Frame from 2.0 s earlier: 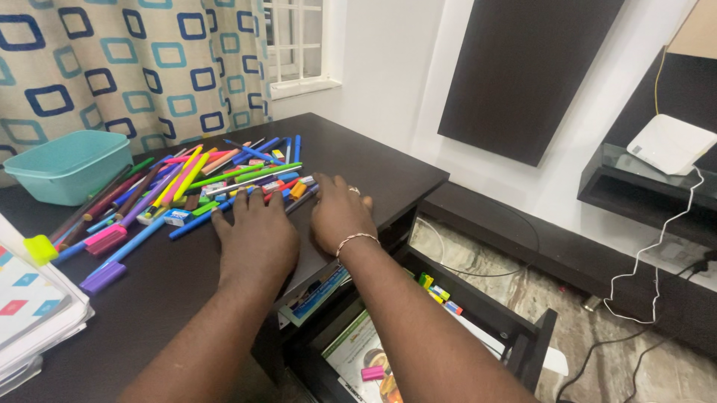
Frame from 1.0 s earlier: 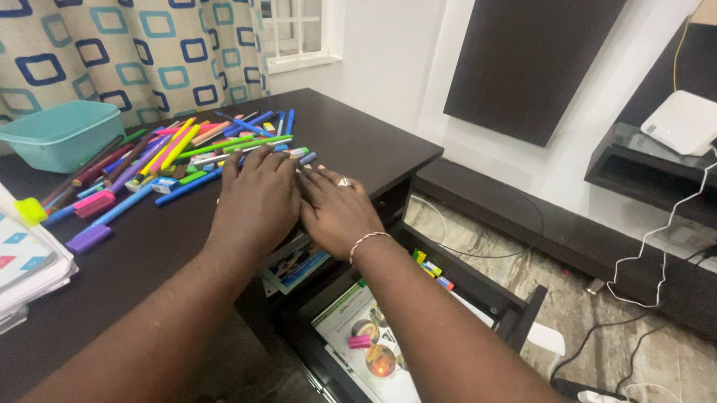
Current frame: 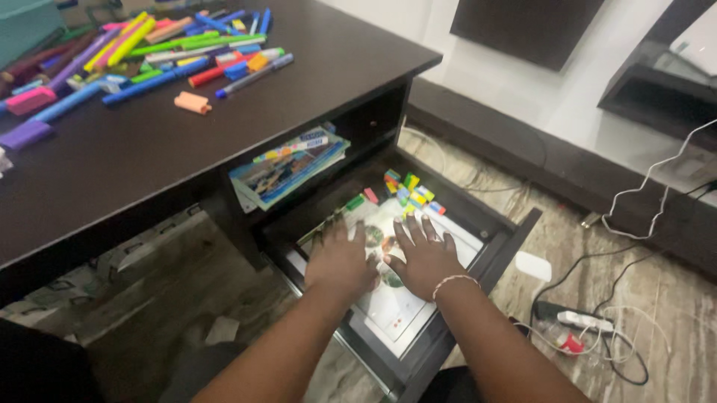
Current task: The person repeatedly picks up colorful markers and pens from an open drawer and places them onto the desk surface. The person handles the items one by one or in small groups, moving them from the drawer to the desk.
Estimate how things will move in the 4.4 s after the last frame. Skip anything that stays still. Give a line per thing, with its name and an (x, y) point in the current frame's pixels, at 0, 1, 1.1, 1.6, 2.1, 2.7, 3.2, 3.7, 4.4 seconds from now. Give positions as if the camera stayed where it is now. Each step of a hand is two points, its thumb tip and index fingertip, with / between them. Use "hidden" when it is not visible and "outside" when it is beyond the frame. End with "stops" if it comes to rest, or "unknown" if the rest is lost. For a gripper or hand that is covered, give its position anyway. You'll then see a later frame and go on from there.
blue highlighter cap: hidden hidden hidden (395, 254) (396, 245) (388, 238) (392, 237) (323, 170) hidden
left hand: (375, 270)/(357, 220) (354, 266)/(357, 259) (352, 270)/(355, 260) (362, 262)/(362, 252) (354, 258)/(360, 243) (368, 280)/(373, 237) (306, 243)/(326, 221) (228, 150)/(247, 123) (60, 141)/(80, 125)
right hand: (386, 257)/(395, 222) (397, 269)/(396, 246) (400, 270)/(392, 249) (405, 258)/(388, 250) (400, 252)/(391, 240) (398, 242)/(385, 229) (396, 242)/(389, 221) (335, 178)/(328, 155) (199, 152)/(160, 126)

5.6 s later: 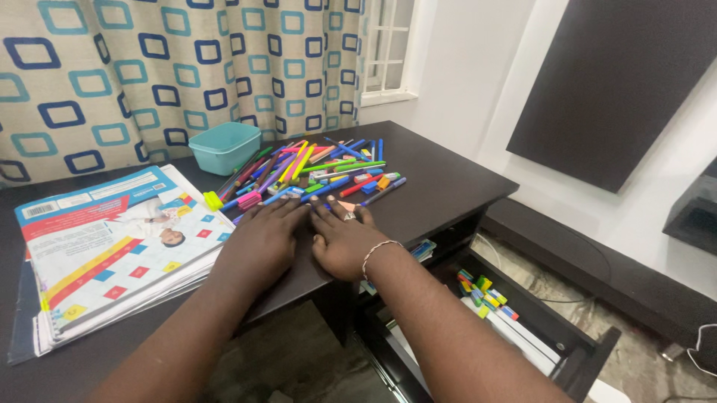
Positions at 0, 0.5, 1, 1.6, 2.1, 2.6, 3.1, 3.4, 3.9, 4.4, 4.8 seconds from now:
white pen with black cap: hidden hidden hidden hidden hidden hidden hidden hidden (449, 346) (442, 269) (404, 214)
left hand: (288, 233)/(304, 205) (299, 234)/(300, 201) (310, 238)/(307, 198) (333, 259)/(335, 219) (446, 366)/(443, 333) (455, 397)/(424, 393) (454, 397)/(418, 396) (450, 378)/(427, 376) (430, 353)/(428, 317) (420, 317)/(413, 291) (381, 241)/(372, 232)
right hand: (319, 240)/(316, 213) (313, 237)/(310, 204) (313, 234)/(318, 196) (339, 258)/(336, 223) (442, 373)/(438, 352) outside outside (441, 385)/(441, 380) (481, 334)/(483, 342) (530, 334)/(526, 327) (512, 332)/(504, 332)

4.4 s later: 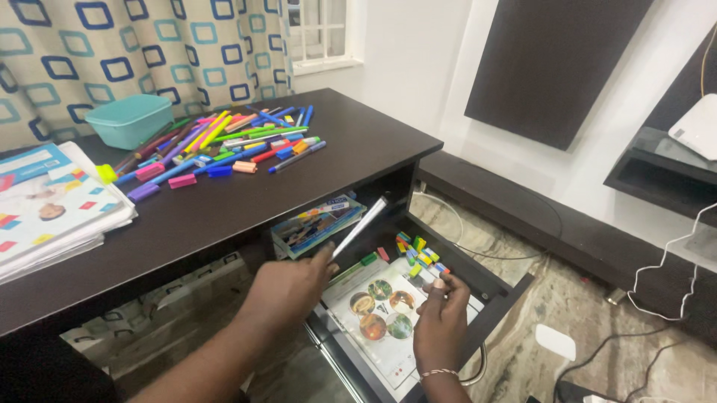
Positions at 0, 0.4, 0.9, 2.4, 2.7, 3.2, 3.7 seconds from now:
white pen with black cap: (358, 228) (308, 174) (268, 175) (290, 167) stops
yellow highlighter cap: (416, 270) (416, 270) hidden hidden hidden (412, 260) (395, 195)
left hand: (331, 275)/(327, 252) (276, 202)/(272, 194) (255, 186)/(259, 160) (289, 173)/(279, 157) (287, 174)/(278, 161) (288, 172)/(281, 162) (289, 171)/(272, 146)
right hand: (439, 281)/(440, 277) (424, 282)/(421, 284) (404, 292)/(410, 271) (419, 276)/(416, 276) (416, 279)/(419, 275) (417, 274)/(413, 270) (397, 207)/(393, 184)

